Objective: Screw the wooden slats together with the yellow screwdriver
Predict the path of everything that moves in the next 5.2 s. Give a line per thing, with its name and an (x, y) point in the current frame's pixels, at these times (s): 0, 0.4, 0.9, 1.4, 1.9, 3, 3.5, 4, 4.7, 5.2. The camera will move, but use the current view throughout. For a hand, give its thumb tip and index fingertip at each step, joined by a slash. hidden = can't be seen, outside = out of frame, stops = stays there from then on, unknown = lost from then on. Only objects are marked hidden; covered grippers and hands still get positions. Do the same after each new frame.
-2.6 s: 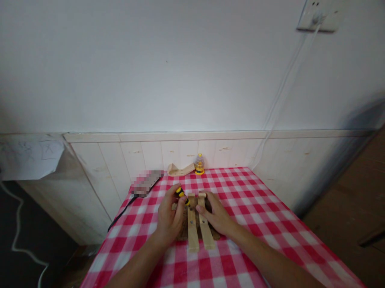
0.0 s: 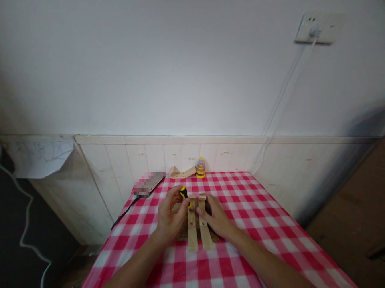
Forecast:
left hand: (186, 198)/(182, 187) (189, 202)/(186, 192) (190, 203)/(187, 193) (189, 204)/(188, 193) (188, 204)/(188, 194) (187, 196)/(182, 187) (189, 197)/(184, 188) (187, 197)/(185, 186) (188, 202)/(186, 191) (191, 203)/(188, 191)

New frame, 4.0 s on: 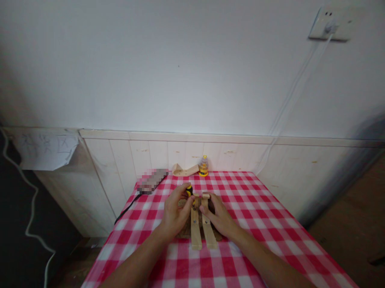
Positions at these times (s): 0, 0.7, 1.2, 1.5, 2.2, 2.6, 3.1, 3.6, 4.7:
yellow and black screwdriver: (191, 194) (191, 201) stops
left hand: (191, 195)/(189, 184) (191, 200)/(190, 189) (194, 201)/(191, 190) (193, 201)/(192, 190) (191, 202)/(191, 191) (190, 202)/(192, 191) (193, 200)/(192, 191) (193, 201)/(195, 191) (193, 202)/(196, 192)

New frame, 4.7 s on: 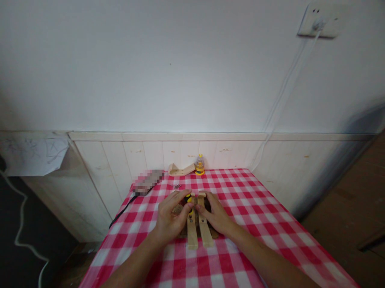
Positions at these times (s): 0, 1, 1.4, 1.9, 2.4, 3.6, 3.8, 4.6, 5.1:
yellow and black screwdriver: (189, 202) (186, 196) (187, 195) (187, 195) (185, 195) (188, 200) (189, 200) (189, 201) (184, 194)
left hand: (189, 201)/(191, 191) (186, 195)/(183, 184) (187, 195)/(185, 183) (186, 196)/(186, 182) (186, 196)/(182, 183) (191, 200)/(188, 188) (190, 200)/(190, 188) (187, 202)/(189, 186) (185, 194)/(181, 182)

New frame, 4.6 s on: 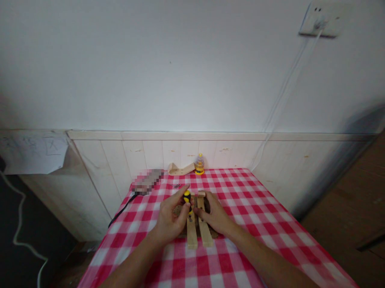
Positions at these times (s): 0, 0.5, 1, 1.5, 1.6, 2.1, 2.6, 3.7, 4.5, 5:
yellow and black screwdriver: (188, 201) (184, 194) (185, 194) (184, 193) (184, 193) (187, 194) (188, 195) (184, 194) (188, 201) (187, 201)
left hand: (187, 202)/(189, 186) (185, 193)/(180, 182) (186, 193)/(181, 183) (186, 193)/(182, 182) (186, 194)/(182, 183) (187, 195)/(186, 182) (187, 196)/(187, 184) (184, 195)/(181, 182) (189, 201)/(189, 188) (186, 201)/(189, 189)
right hand: (195, 208)/(197, 196) (195, 208)/(197, 196) (195, 207)/(197, 197) (197, 201)/(197, 196) stops

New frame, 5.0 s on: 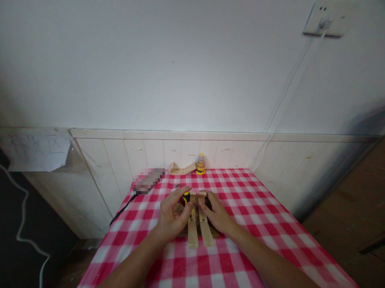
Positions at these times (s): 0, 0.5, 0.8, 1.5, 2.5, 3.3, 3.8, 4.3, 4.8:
yellow and black screwdriver: (188, 200) (188, 201) (189, 201) (188, 202) (185, 194) (186, 193) stops
left hand: (187, 201)/(190, 188) (190, 201)/(190, 189) (191, 201)/(189, 186) (189, 202)/(185, 192) (185, 194)/(180, 184) (188, 193)/(181, 183) (191, 193)/(183, 182) stops
right hand: (199, 200)/(198, 197) (198, 199)/(197, 197) (198, 199)/(197, 197) (195, 208)/(198, 197) (196, 204)/(197, 197) (196, 204)/(198, 197) (196, 204)/(197, 197) (196, 202)/(197, 197) (198, 200)/(198, 197)

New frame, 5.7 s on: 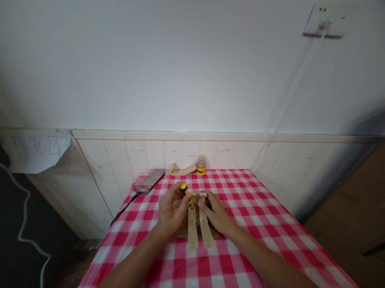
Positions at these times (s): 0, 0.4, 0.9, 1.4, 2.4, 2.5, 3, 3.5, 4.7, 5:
left hand: (187, 193)/(184, 182) (187, 194)/(183, 184) (188, 197)/(185, 186) (191, 199)/(185, 187) (190, 200)/(187, 190) (190, 200)/(187, 190) (188, 198)/(184, 188) (189, 193)/(182, 184) (186, 194)/(185, 178) (186, 194)/(187, 183)

